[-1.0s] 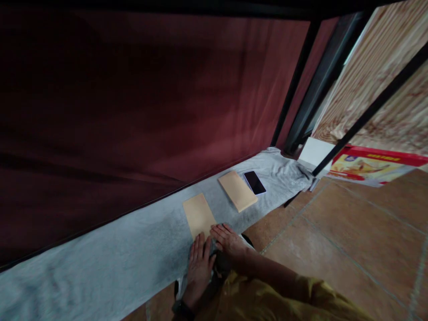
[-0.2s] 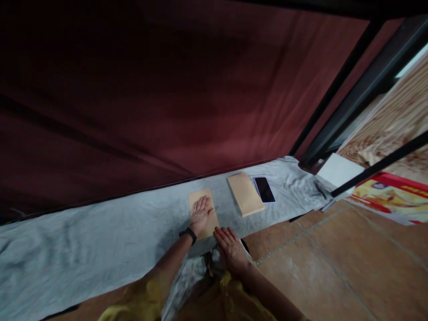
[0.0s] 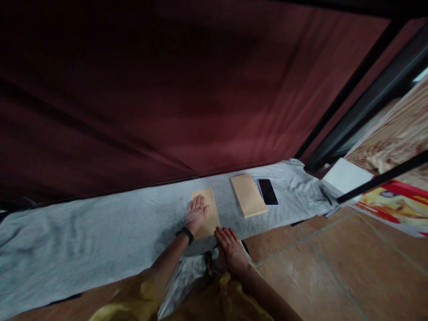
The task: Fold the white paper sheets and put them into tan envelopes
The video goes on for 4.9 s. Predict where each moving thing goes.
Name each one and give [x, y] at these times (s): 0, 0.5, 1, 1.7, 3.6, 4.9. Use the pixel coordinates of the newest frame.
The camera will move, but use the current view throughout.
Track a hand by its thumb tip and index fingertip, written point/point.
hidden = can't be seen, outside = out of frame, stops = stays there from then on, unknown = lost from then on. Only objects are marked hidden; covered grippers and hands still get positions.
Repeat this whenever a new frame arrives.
left hand: [206, 208]/[203, 199] [211, 251]/[211, 234] [204, 255]/[201, 236] [202, 250]/[203, 238] [211, 252]/[212, 232] unknown

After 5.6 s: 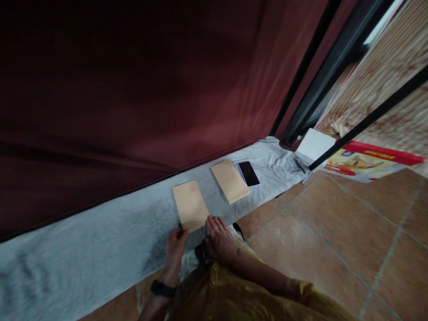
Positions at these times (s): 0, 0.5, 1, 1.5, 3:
tan envelope: [191, 206] [194, 205] [197, 197] [196, 211] [223, 182]
left hand: [189, 229]/[187, 230] [199, 225]/[195, 226] [197, 226]/[202, 225] [201, 233]/[200, 232] [216, 219]/[214, 214]
right hand: [207, 241]/[206, 223] [206, 231]/[200, 219] [210, 214]/[209, 214] [213, 220]/[217, 221] [241, 195]/[237, 189]

